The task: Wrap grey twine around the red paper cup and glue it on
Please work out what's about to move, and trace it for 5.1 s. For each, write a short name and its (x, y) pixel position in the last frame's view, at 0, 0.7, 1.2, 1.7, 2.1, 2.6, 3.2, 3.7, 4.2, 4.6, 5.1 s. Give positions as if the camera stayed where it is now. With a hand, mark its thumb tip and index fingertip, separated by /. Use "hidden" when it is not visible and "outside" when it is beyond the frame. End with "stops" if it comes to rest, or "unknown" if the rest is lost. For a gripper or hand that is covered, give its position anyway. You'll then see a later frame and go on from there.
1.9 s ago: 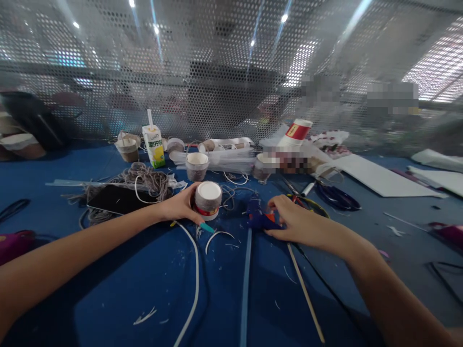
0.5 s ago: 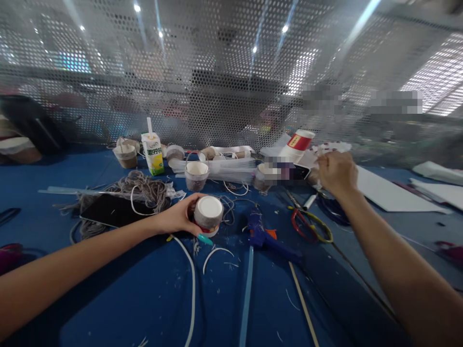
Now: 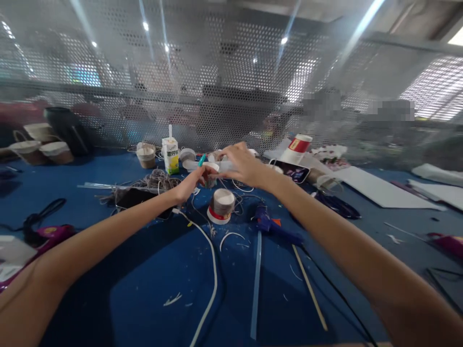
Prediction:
red paper cup partly wrapped in grey twine: (221, 206) (239, 232) (225, 209) (218, 204) (219, 198) (221, 201) (224, 206) (228, 208) stops
left hand: (207, 160)/(219, 175) (238, 212)/(227, 171) (235, 203)/(242, 179) (219, 189)/(225, 190) (227, 209)/(220, 185) (225, 206)/(220, 178) (221, 195)/(226, 191) (231, 210)/(231, 192) stops
right hand: (220, 172)/(220, 161) (221, 159)/(231, 166) (265, 159)/(268, 170) (257, 187)/(254, 198) (256, 195)/(253, 206) (258, 196)/(254, 208) (250, 204)/(252, 219) (247, 206)/(251, 221) (244, 207)/(249, 220) stops

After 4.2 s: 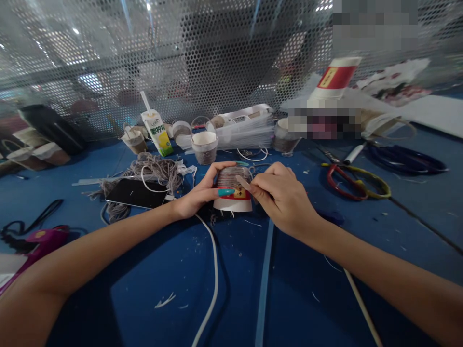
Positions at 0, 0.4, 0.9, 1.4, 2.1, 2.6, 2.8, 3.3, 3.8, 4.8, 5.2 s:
red paper cup partly wrapped in grey twine: (234, 188) (233, 188) (232, 188) (233, 188) (233, 188) (232, 189) (232, 189) (232, 188) (231, 190) (229, 183) (231, 179)
left hand: (229, 190)/(238, 165) (232, 190)/(237, 166) (231, 187)/(235, 166) (232, 186)/(236, 166) (232, 188)/(236, 166) (232, 186)/(235, 166) (233, 191)/(235, 167) (234, 197)/(234, 168) (233, 218)/(232, 167) (233, 211)/(231, 163) (236, 208)/(232, 156)
right hand: (248, 183)/(258, 198) (245, 185)/(257, 198) (245, 187)/(257, 200) (243, 186)/(258, 197) (247, 185)/(257, 196) (245, 185)/(258, 194) (244, 186)/(257, 195) (245, 184)/(257, 195) (252, 178)/(258, 193) (240, 196)/(249, 165) (241, 193)/(249, 162)

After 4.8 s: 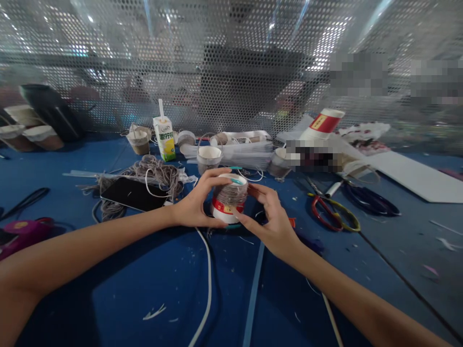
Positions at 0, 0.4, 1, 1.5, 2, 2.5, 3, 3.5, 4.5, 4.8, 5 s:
red paper cup partly wrapped in grey twine: (229, 199) (231, 195) (223, 187) (221, 183) (225, 183) (227, 192) (229, 193) (228, 193) (226, 192) stops
blue hot glue gun: (298, 234) (298, 234) (298, 234) (278, 221) (306, 212) (292, 234) (289, 237) (287, 238) (295, 236) stops
left hand: (229, 225)/(237, 181) (232, 223)/(237, 174) (226, 207)/(225, 176) (224, 204)/(232, 184) (222, 197)/(234, 190) (227, 209)/(237, 193) (228, 214)/(236, 191) (229, 215)/(235, 191) (218, 211)/(237, 195) (216, 209)/(237, 196) (215, 209)/(235, 197)
right hand: (238, 212)/(249, 184) (240, 209)/(250, 182) (277, 190)/(276, 162) (298, 227)/(285, 217) (284, 215)/(278, 212) (270, 226)/(281, 233) (271, 226)/(284, 237) (271, 225)/(290, 240) (282, 227)/(301, 242) (282, 225)/(300, 239) (284, 225)/(303, 237)

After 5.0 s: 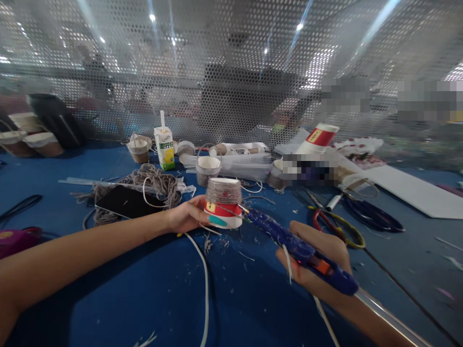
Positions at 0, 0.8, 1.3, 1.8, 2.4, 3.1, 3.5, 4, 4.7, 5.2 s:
red paper cup partly wrapped in grey twine: (224, 201) (218, 190) (224, 199) (226, 204) (228, 207) (226, 205) (224, 203) (222, 202) (226, 204) (220, 194)
blue hot glue gun: (300, 251) (272, 223) (266, 231) stops
left hand: (213, 220)/(233, 208) (227, 209)/(227, 192) (229, 219)/(235, 202) (228, 226)/(236, 205) (235, 233)/(238, 204) (221, 227)/(236, 209) (215, 220)/(234, 212) (219, 226)/(235, 209) (213, 223)/(234, 210) (209, 207)/(226, 199)
right hand: (284, 239)/(304, 254) (269, 224)/(279, 211) (279, 252)/(266, 238) (276, 254)/(270, 249) (266, 256)/(257, 252) (269, 255)/(256, 248) (277, 240)/(272, 243) (271, 249)/(263, 250) (274, 238)/(269, 244) unknown

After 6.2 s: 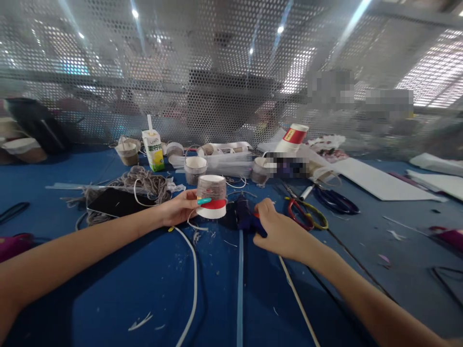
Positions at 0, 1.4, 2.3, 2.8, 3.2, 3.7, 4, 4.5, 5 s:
red paper cup partly wrapped in grey twine: (211, 197) (210, 199) (212, 201) (210, 198) (209, 196) (209, 195) (221, 178) (216, 176) (210, 192)
blue hot glue gun: (247, 219) hidden (262, 228) (265, 226) (266, 223) (266, 219) (262, 208) (270, 203) (270, 201)
left hand: (205, 203)/(213, 194) (211, 217)/(221, 204) (215, 219)/(225, 207) (212, 219)/(224, 202) (210, 219)/(224, 200) (206, 214)/(223, 197) (208, 208)/(216, 191) (212, 204)/(205, 186) (211, 203)/(211, 190)

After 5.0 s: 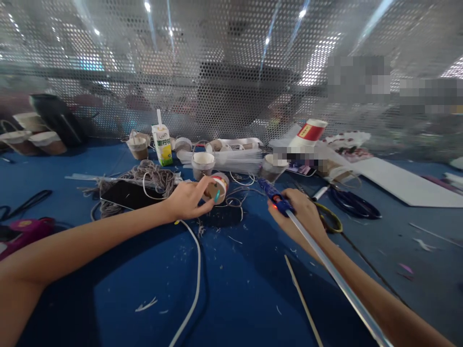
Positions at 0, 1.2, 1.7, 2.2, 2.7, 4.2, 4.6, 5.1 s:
red paper cup partly wrapped in grey twine: (216, 188) (207, 169) (194, 165) (206, 179) (222, 198) (218, 204) (227, 214) (229, 213)
blue hot glue gun: (278, 200) (289, 200) (274, 200) (257, 210) stops
left hand: (216, 199)/(218, 186) (205, 175)/(212, 151) (191, 170)/(171, 152) unknown
right hand: (271, 200)/(281, 203) (274, 199)/(279, 205) (274, 204)/(280, 201) (267, 216)/(264, 208) (266, 218)/(259, 215) (249, 238)/(272, 198) (239, 238)/(254, 189) (245, 232)/(263, 180)

